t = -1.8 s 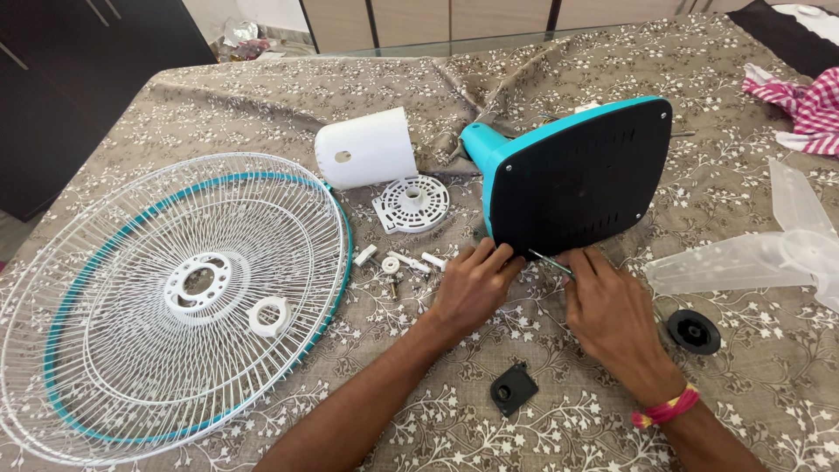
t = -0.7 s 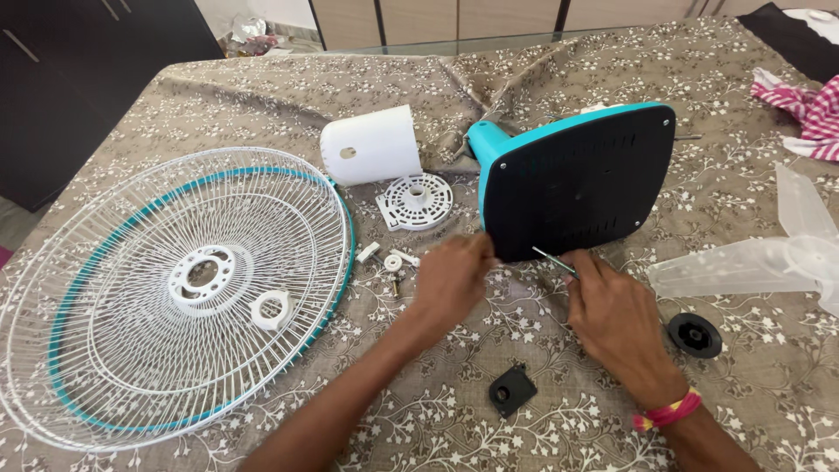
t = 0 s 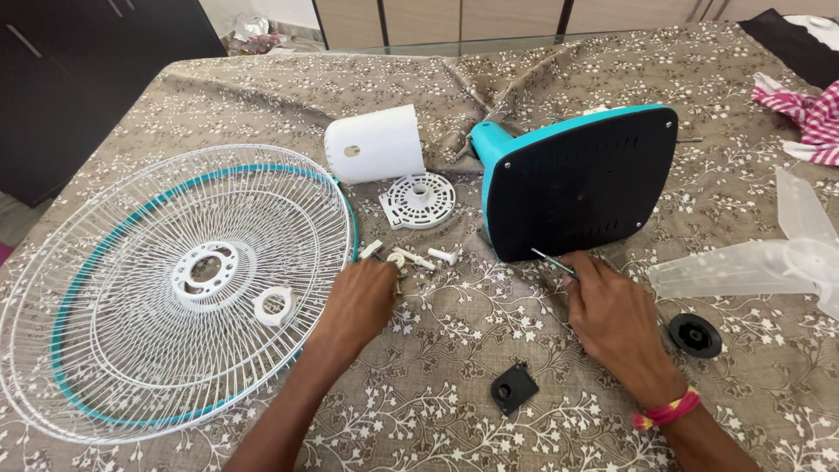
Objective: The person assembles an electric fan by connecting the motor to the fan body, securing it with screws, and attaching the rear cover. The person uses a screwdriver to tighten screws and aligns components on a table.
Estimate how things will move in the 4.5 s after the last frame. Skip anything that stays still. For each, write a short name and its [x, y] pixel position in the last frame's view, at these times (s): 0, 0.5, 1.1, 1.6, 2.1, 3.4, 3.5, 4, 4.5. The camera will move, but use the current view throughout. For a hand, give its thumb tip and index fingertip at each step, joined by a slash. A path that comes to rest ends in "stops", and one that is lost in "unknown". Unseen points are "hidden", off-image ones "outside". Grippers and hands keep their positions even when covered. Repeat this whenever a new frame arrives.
green-handled screwdriver: [561, 265] [559, 268] [604, 223] [575, 198] [566, 205] [544, 208] [535, 203] [574, 223] [582, 216]
small silver screw: [507, 165] [507, 165] [507, 165] [507, 165] [507, 165] [513, 172] [516, 172] [526, 180] [526, 180]
left hand: [367, 287]/[377, 298] [388, 274]/[386, 271] [501, 183]/[484, 154] [512, 179]/[495, 144] [523, 203]/[492, 151] [527, 231]/[495, 201] [527, 230]/[498, 200] [537, 240]/[508, 201] [538, 239]/[504, 200]
right hand: [571, 279]/[568, 264] [563, 275]/[565, 262] [596, 223]/[601, 209] [574, 200]/[580, 187] [568, 211]/[572, 197] [542, 225]/[550, 213] [546, 239]/[539, 226] [555, 206]/[557, 202] [563, 209]/[575, 202]

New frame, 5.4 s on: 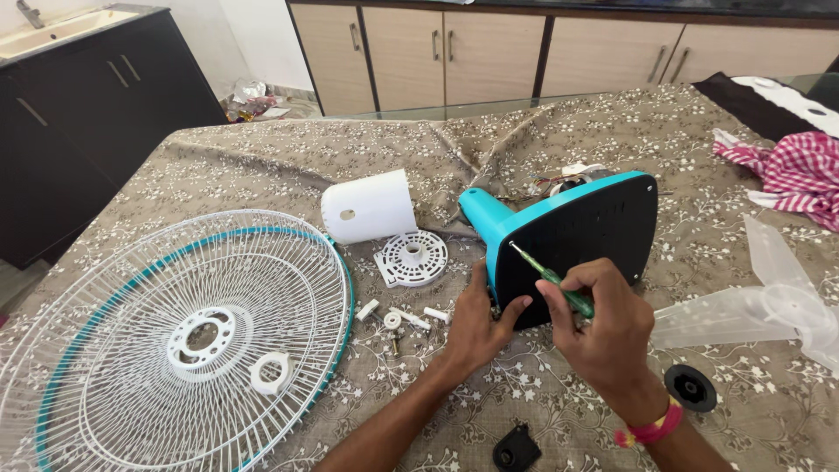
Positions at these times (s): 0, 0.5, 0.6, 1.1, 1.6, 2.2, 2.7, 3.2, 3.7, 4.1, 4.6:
left hand: [530, 298]/[496, 262] [529, 299]/[493, 262] [529, 298]/[492, 261] [530, 300]/[494, 265] [529, 301]/[492, 265] [530, 303]/[493, 269] [528, 302]/[494, 267] [531, 302]/[494, 267] [530, 301]/[492, 268] [529, 302]/[492, 271] [497, 265]/[472, 232]
right hand: [541, 284]/[572, 282] [546, 291]/[574, 264] [560, 279]/[585, 269] [566, 283]/[579, 265] [568, 282]/[577, 273] [566, 291]/[547, 286] [560, 281]/[579, 264] [552, 289]/[577, 268] [566, 285]/[577, 269] [563, 279]/[579, 266] [577, 291]/[582, 281]

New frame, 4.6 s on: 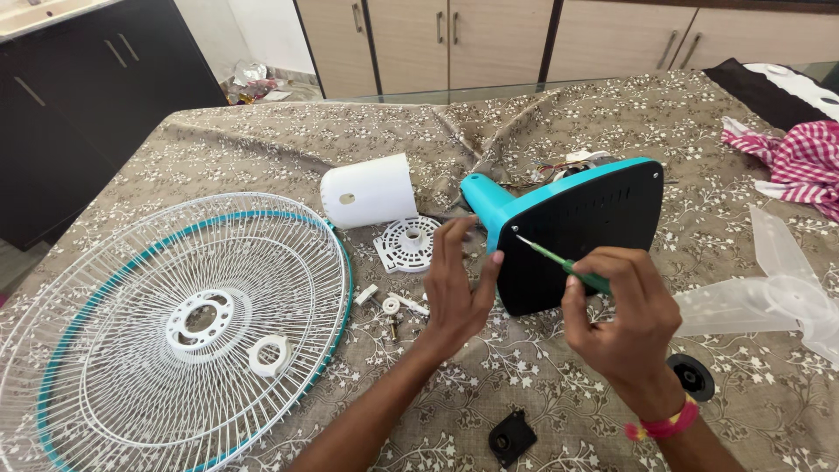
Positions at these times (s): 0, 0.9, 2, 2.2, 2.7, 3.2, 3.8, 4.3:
green-handled screwdriver: [568, 266] [577, 263] [572, 265] [569, 265] [574, 265] [727, 216] [715, 207] [701, 210]
left hand: [497, 249]/[472, 216] [517, 235]/[507, 230] [461, 301]/[452, 301] [406, 320]/[414, 323] [411, 322]/[412, 317] [482, 259]/[475, 244] [541, 280]/[483, 235] [504, 256]/[464, 238]
right hand: [577, 275]/[583, 265] [580, 267]/[589, 261] [575, 267]/[582, 262] [572, 268]/[579, 264] [577, 265]/[584, 263] [737, 209]/[742, 221] [723, 204]/[731, 207] [703, 213]/[716, 215]

